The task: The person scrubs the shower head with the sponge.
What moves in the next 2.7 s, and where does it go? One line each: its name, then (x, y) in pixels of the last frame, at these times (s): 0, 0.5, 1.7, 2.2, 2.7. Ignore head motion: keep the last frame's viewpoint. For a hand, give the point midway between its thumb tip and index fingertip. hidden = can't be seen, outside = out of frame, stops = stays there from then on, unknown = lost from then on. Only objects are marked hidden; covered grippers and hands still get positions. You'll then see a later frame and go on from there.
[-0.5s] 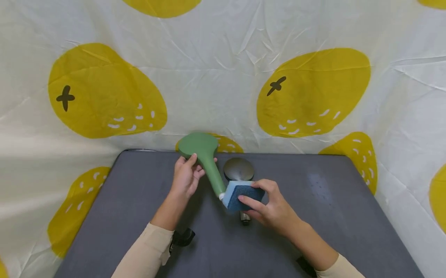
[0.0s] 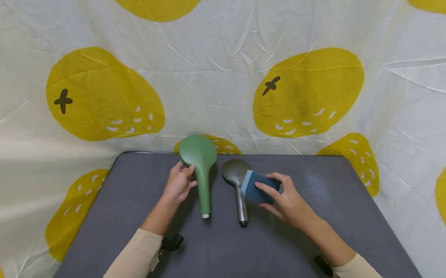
green and white shower head: (201, 166) (200, 176) (197, 185) stops
blue two-layer sponge: (259, 188) (275, 177) (282, 165) (281, 170) (281, 173)
left hand: (198, 162) (199, 172) (190, 178) stops
right hand: (264, 197) (278, 184) (287, 168) (287, 170) (286, 175)

